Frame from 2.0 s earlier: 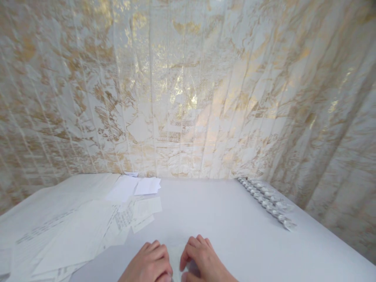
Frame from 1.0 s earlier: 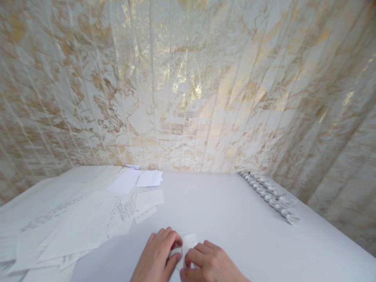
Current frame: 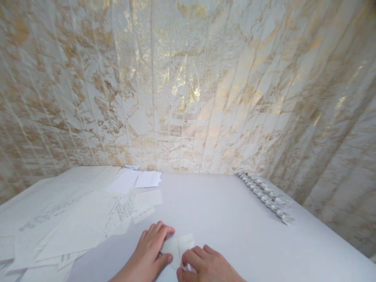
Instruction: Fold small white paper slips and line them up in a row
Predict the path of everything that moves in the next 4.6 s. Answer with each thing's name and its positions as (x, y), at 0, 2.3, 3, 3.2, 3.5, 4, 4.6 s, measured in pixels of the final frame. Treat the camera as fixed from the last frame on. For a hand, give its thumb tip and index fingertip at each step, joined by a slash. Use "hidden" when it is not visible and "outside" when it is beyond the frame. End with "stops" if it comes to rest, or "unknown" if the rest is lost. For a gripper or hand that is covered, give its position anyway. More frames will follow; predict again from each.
small white paper slip: (179, 251) (178, 247) (176, 243) (176, 239) (179, 241) (178, 246) (177, 251)
left hand: (168, 257)/(175, 240) (163, 258)/(172, 253) (167, 247)/(169, 249) (165, 248)/(169, 244) (159, 251)/(173, 232) (164, 253)/(178, 232) (168, 263)/(175, 253)
right hand: (178, 267)/(183, 272) (189, 250)/(184, 254) (181, 246)/(183, 245) (184, 248)/(182, 241) (203, 247)/(191, 237) (185, 256)/(185, 245) (184, 256)/(180, 253)

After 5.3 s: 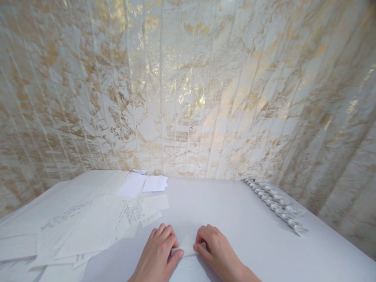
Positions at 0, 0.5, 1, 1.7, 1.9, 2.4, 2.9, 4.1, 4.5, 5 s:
small white paper slip: (186, 248) (186, 247) (187, 246) (190, 248) (190, 247) (190, 252) (196, 249) (188, 253) (190, 252) (193, 254)
left hand: (179, 251)/(177, 258) (177, 251)/(177, 255) (175, 251)/(180, 251) (181, 255)/(183, 257) (182, 249)/(182, 256) (187, 257)/(190, 249) (185, 240)/(186, 239) unknown
right hand: (200, 245)/(197, 249) (199, 247)/(196, 249) (202, 251)/(194, 243) (203, 256)/(190, 250) (202, 255)/(190, 248) (201, 254)/(191, 249) (196, 243)/(183, 234) (193, 269)/(180, 234) (197, 242)/(186, 230) (194, 240)/(194, 251)

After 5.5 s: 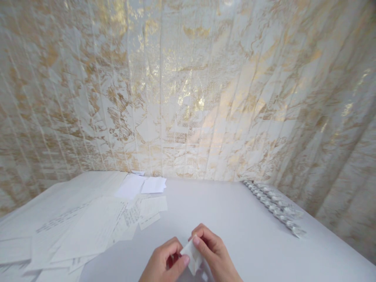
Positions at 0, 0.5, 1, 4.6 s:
small white paper slip: (192, 255) (184, 248) (187, 247) (185, 255)
left hand: (191, 254)/(182, 268) (184, 242)/(174, 259) (183, 241)/(182, 261) (184, 244)/(179, 268)
right hand: (195, 237)/(194, 245) (199, 268)/(185, 260) (196, 256)/(192, 259) (190, 249)/(192, 258)

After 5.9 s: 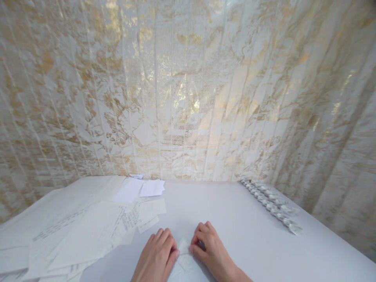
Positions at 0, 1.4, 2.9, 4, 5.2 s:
small white paper slip: (183, 248) (185, 246) (181, 241) (182, 259) (184, 247)
left hand: (174, 248)/(175, 256) (175, 249)/(176, 256) (172, 248)/(182, 237) (175, 265)/(180, 257) (174, 245)/(177, 249)
right hand: (193, 247)/(191, 251) (197, 249)/(194, 253) (192, 247)/(185, 238) (196, 252)/(187, 255) (195, 244)/(192, 252)

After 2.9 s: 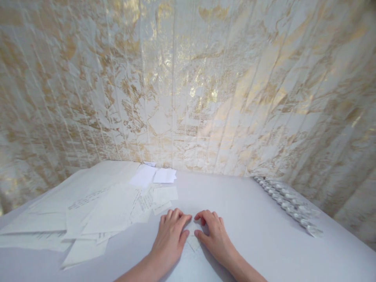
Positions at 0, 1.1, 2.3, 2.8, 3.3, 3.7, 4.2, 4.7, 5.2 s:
small white paper slip: (192, 228) (193, 244) (195, 234) (195, 232) (195, 232) (199, 232) (198, 225) (196, 229) (197, 229)
left hand: (184, 233)/(193, 224) (187, 248)/(192, 243) (186, 230)/(188, 235) (184, 230)/(193, 231) (186, 230)/(193, 232) (191, 231)/(193, 237) (195, 227)/(191, 223) (199, 227)/(197, 229) (198, 227)/(196, 226)
right hand: (203, 235)/(197, 226) (207, 240)/(198, 241) (206, 233)/(203, 240) (201, 234)/(197, 234) (211, 243)/(200, 237) (206, 241)/(197, 232) (200, 240)/(197, 227) (196, 232)/(196, 226) (198, 232)/(193, 227)

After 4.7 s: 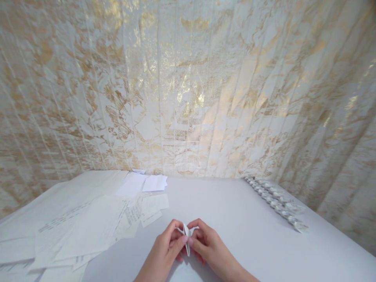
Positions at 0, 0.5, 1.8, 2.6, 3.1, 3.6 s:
small white paper slip: (187, 237) (187, 237) (184, 241) (188, 249) (192, 245) (188, 234)
left hand: (190, 235)/(187, 237) (188, 235)/(187, 233) (193, 244)/(183, 235) (198, 252)/(194, 264) (184, 253)/(188, 242) (183, 237)/(183, 236)
right hand: (186, 239)/(187, 233) (188, 240)/(184, 235) (188, 239)/(184, 245) (189, 238)/(190, 249) (191, 229)/(190, 233) (191, 237)/(189, 235)

